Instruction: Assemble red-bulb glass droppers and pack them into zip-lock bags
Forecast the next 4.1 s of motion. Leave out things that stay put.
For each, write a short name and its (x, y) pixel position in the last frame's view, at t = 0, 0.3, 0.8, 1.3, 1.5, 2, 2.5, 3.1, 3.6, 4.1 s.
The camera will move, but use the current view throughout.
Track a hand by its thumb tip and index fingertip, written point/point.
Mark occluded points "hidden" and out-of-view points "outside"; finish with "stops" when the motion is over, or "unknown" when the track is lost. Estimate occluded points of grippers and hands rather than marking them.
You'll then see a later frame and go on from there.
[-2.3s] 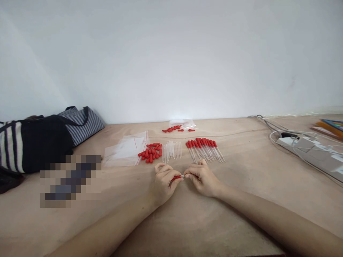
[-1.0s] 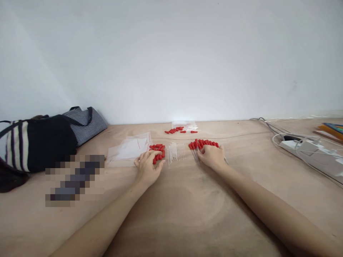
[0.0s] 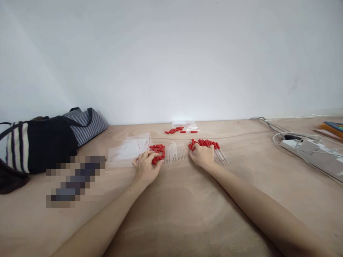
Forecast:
red rubber bulb: hidden hidden hidden (161, 148) (180, 174) (180, 173) (179, 175) (181, 179) (179, 178) (184, 162)
clear glass dropper tube: hidden hidden hidden (196, 155) (200, 165) (194, 174) (192, 176) (192, 178) (191, 177) (196, 163)
left hand: (161, 160)/(161, 157) (155, 156)/(156, 155) (157, 145)/(154, 144) (165, 148)/(166, 149) (178, 174)/(180, 173) (182, 175)/(184, 176) (183, 176)/(183, 176) (184, 179)/(185, 180) (184, 178)/(185, 173) (179, 175)/(176, 161)
right hand: (191, 151)/(195, 150) (189, 149)/(191, 151) (184, 149)/(187, 151) (201, 159)/(199, 161) (206, 169)/(202, 169) (198, 176)/(193, 175) (196, 177)/(190, 177) (196, 178)/(190, 180) (193, 177)/(188, 180) (202, 163)/(200, 165)

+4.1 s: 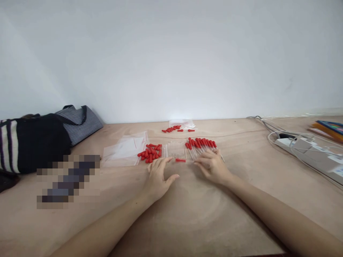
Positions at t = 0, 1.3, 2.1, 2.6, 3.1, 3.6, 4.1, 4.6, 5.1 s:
red rubber bulb: (181, 161) (187, 145) hidden hidden hidden hidden hidden hidden hidden
red rubber bulb: hidden (155, 154) (176, 174) (175, 171) (174, 170) (176, 174) (176, 178) (176, 176) (179, 168)
clear glass dropper tube: hidden hidden (192, 150) (189, 171) (187, 171) (188, 173) (187, 176) (187, 175) (191, 169)
left hand: (175, 174)/(172, 160) (161, 154)/(158, 153) (172, 173)/(173, 174) (177, 173)/(179, 173) (177, 171)/(178, 171) (179, 175)/(180, 176) (180, 177)/(181, 179) (181, 177)/(182, 177) (178, 176)/(177, 162)
right hand: (198, 162)/(196, 164) (187, 149)/(188, 151) (196, 153)/(196, 156) (193, 173)/(191, 175) (190, 175)/(185, 174) (196, 173)/(187, 177) (189, 176)/(182, 179) (189, 175)/(184, 179) (193, 166)/(189, 169)

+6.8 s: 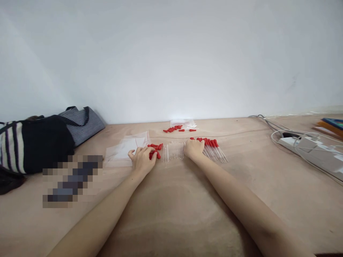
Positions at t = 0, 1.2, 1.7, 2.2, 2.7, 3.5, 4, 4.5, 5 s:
red rubber bulb: hidden (146, 154) (161, 163) (180, 174) (179, 170) (178, 175) (178, 176) (177, 173) (211, 137)
clear glass dropper tube: hidden (190, 173) (196, 165) (194, 169) (192, 171) (190, 174) (191, 175) (189, 174) (217, 146)
left hand: (155, 153)/(155, 153) (151, 152)/(146, 154) (165, 158)/(163, 161) (181, 175)/(183, 176) (181, 172)/(181, 171) (183, 176)/(183, 176) (185, 177)/(185, 176) (183, 175)/(182, 175) (163, 159)/(161, 153)
right hand: (188, 147)/(188, 148) (194, 176)/(199, 175) (201, 166)/(202, 169) (200, 172)/(193, 170) (197, 172)/(190, 172) (197, 176)/(188, 176) (192, 175)/(186, 178) (193, 174)/(191, 176) (216, 147)/(214, 150)

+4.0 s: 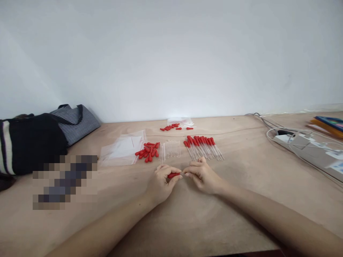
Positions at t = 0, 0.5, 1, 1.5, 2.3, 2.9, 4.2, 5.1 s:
red rubber bulb: (174, 175) (173, 172) (207, 135) (212, 140) (211, 140) hidden hidden hidden
clear glass dropper tube: (186, 173) (186, 172) (213, 144) (216, 149) (215, 148) hidden hidden hidden
red rubber bulb: hidden hidden hidden hidden hidden (140, 154) (174, 168) (175, 170)
left hand: (181, 176)/(181, 175) (179, 174)/(178, 174) (159, 158)/(157, 152) (146, 153)/(144, 152) (146, 154)/(144, 152) (144, 154)/(143, 151) (177, 172)/(178, 169) (178, 171)/(180, 170)
right hand: (188, 174)/(182, 177) (189, 173)/(187, 175) (212, 145)/(211, 149) (211, 147)/(210, 147) (209, 146)/(207, 146) (180, 147)/(181, 147) (197, 168)/(193, 169) (191, 174)/(188, 176)

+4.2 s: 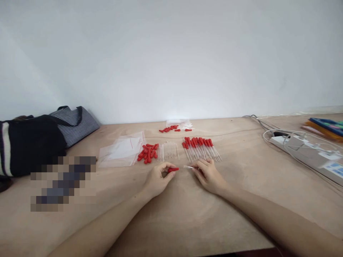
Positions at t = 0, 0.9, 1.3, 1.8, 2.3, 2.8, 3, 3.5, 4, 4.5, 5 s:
red rubber bulb: (173, 169) (174, 171) (175, 174) (175, 175) (175, 173) (174, 168) (182, 147) stops
clear glass dropper tube: (191, 168) (186, 172) (187, 174) (186, 174) (187, 172) (187, 169) (188, 155) hidden hidden hidden (184, 154)
red rubber bulb: hidden hidden hidden hidden hidden hidden hidden hidden hidden (145, 157) (172, 173)
clear glass dropper tube: hidden hidden hidden hidden hidden hidden hidden hidden hidden (176, 146) (197, 161)
left hand: (176, 173)/(176, 169) (177, 172)/(179, 171) (179, 175)/(182, 175) (180, 177)/(181, 167) (179, 174)/(179, 173) (175, 170)/(174, 164) (160, 160)/(157, 151) (145, 158)/(146, 152) (153, 157)/(147, 156) (150, 156)/(149, 155) (174, 176)/(176, 174)
right hand: (196, 169)/(191, 170) (189, 175)/(186, 177) (192, 174)/(186, 177) (188, 174)/(183, 176) (188, 172)/(184, 174) (189, 169)/(188, 171) (188, 156)/(187, 155) (182, 149)/(184, 148) (175, 152)/(176, 151) (177, 147)/(179, 150) (201, 165)/(195, 164)

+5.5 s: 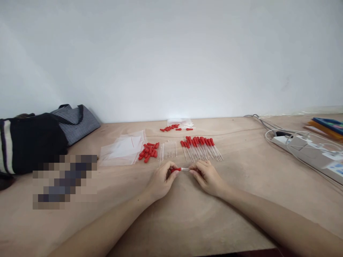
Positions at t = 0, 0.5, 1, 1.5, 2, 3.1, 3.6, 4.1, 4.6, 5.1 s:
red rubber bulb: (176, 169) (174, 172) (175, 176) (174, 174) (181, 149) hidden hidden hidden hidden hidden
clear glass dropper tube: (188, 169) (186, 172) (187, 175) (186, 173) (188, 157) hidden hidden hidden hidden hidden
red rubber bulb: hidden hidden hidden hidden hidden hidden (149, 156) (174, 170) stops
clear glass dropper tube: hidden hidden hidden hidden hidden hidden (176, 145) (194, 162) (186, 169) (186, 171)
left hand: (177, 171)/(178, 171) (177, 173)/(179, 172) (179, 176)/(181, 175) (178, 175)/(178, 174) (166, 165)/(162, 150) (151, 151)/(154, 148) (155, 154)/(158, 153) (175, 172)/(180, 169) (177, 172)/(181, 170) (176, 172)/(179, 172)
right hand: (192, 171)/(190, 173) (191, 173)/(187, 176) (190, 173)/(185, 177) (188, 174)/(185, 175) (188, 157)/(186, 159) (174, 147)/(177, 148) (178, 148)/(179, 150) (201, 169)/(192, 166) (192, 170)/(187, 170) (190, 173)/(185, 174)

